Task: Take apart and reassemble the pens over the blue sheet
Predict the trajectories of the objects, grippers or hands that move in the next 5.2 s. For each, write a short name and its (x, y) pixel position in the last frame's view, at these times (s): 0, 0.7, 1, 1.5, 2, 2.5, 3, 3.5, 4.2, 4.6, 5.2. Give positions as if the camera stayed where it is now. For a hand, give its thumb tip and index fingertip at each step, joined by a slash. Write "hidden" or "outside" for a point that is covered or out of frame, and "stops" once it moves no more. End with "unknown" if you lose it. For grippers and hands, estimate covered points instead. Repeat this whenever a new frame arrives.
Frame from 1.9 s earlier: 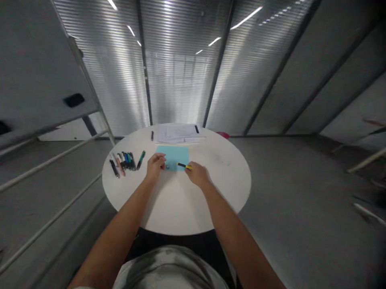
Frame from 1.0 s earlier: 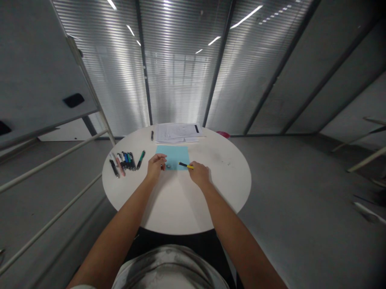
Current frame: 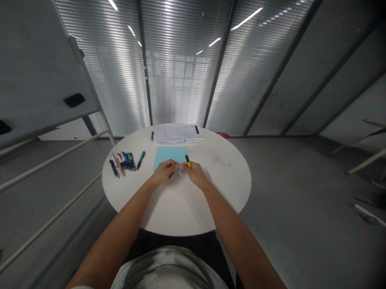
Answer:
yellow and black pen: (189, 164) (182, 167) (182, 168) (182, 169) (181, 170) (182, 169) (184, 167) (186, 164) (185, 166) stops
thin ink refill: (180, 164) (163, 157) (162, 156) (164, 156) (163, 156) (166, 155) (173, 159) hidden hidden hidden hidden
small metal pen tip: (169, 168) (169, 168) (169, 168) (169, 168) (169, 168) (169, 168) (169, 168) (169, 168) (169, 168) (170, 169) (177, 174)
left hand: (179, 165)/(179, 166) (164, 153)/(164, 156) (163, 153)/(161, 156) (166, 154)/(163, 156) (164, 153)/(161, 155) (169, 156)/(166, 157) (175, 162)/(178, 160) (160, 157)/(162, 155) (167, 167)/(168, 167) stops
right hand: (181, 165)/(181, 169) (179, 169)/(183, 175) (179, 169)/(185, 176) (179, 170)/(184, 176) (179, 171)/(183, 176) (179, 171)/(183, 176) (179, 169)/(184, 175) (183, 165)/(186, 171) (182, 167)/(186, 173) stops

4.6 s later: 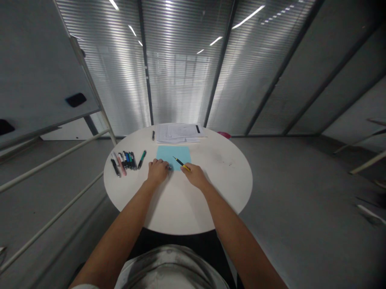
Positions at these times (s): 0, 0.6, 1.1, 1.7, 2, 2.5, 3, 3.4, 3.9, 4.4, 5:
small metal pen tip: (170, 169) (177, 173) stops
left hand: (169, 167)/(169, 166) (166, 167)/(168, 165) (170, 160)/(169, 159) (168, 156)/(166, 156) (169, 157)/(167, 156) (170, 158)/(168, 157) (170, 157)/(168, 157) (171, 158)/(168, 156) (172, 159)/(169, 157) (173, 160)/(171, 159) (175, 161)/(173, 160)

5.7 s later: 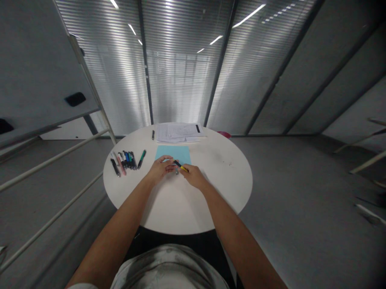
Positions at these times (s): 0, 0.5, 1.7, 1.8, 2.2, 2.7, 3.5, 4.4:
yellow and black pen: (183, 168) (184, 167) (200, 159) (193, 163) (189, 165) (186, 163) (187, 162) (182, 166)
small metal pen tip: (177, 173) (177, 173) (177, 173) (177, 173) hidden hidden hidden (170, 163)
left hand: (174, 160)/(172, 159) (172, 161)/(170, 158) (180, 173)/(180, 171) (181, 174)/(180, 172) (182, 175)/(181, 174) (184, 176)/(181, 175) (179, 165)/(179, 167) (170, 159)/(170, 160)
right hand: (180, 169)/(183, 175) (181, 168)/(183, 174) (196, 158)/(194, 163) (192, 163)/(191, 166) (190, 168)/(188, 168) (183, 166)/(182, 166) (184, 165)/(183, 166) (181, 167)/(184, 173)

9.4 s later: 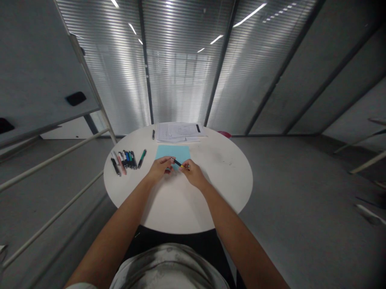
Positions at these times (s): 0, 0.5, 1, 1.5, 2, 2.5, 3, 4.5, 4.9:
yellow and black pen: (182, 166) (181, 167) (181, 165) (180, 166) (188, 156) (199, 160) (201, 161) (199, 160) (196, 161)
small metal pen tip: hidden hidden hidden hidden (174, 160) (185, 166) (188, 166) (187, 163) (187, 166)
left hand: (174, 160)/(175, 160) (174, 160)/(175, 160) (172, 158)/(173, 158) (171, 158)/(171, 158) (175, 162)/(174, 160) (173, 171)/(178, 164) (167, 169)/(169, 166) stops
right hand: (180, 167)/(182, 168) (182, 165)/(181, 172) (181, 166)/(184, 168) (182, 163)/(180, 168) (207, 153)/(190, 155) (213, 152)/(203, 160) (216, 152)/(207, 161) (190, 158)/(189, 163) (189, 160)/(190, 166)

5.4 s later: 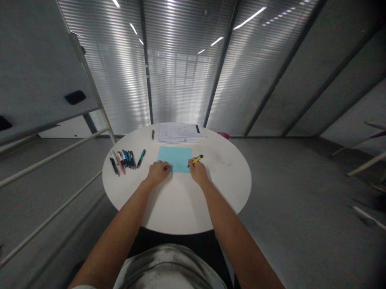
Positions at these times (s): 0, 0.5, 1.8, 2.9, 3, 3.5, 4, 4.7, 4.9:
yellow and black pen: (195, 161) (196, 161) (195, 157) (221, 157) (222, 161) (224, 162) stops
left hand: (168, 169)/(170, 167) (168, 169)/(170, 167) (167, 169)/(169, 167) (166, 168)/(168, 166) (165, 169)/(168, 167) (166, 169)/(169, 167) (166, 168)/(169, 166) (155, 159)/(157, 156) (151, 160)/(144, 152)
right hand: (189, 160)/(190, 165) (199, 156)/(192, 158) (197, 155)/(192, 155) (220, 161)/(222, 157) (223, 162)/(225, 159) (224, 161)/(226, 161) (195, 160)/(195, 163) (196, 164)/(195, 167) (195, 164)/(195, 167)

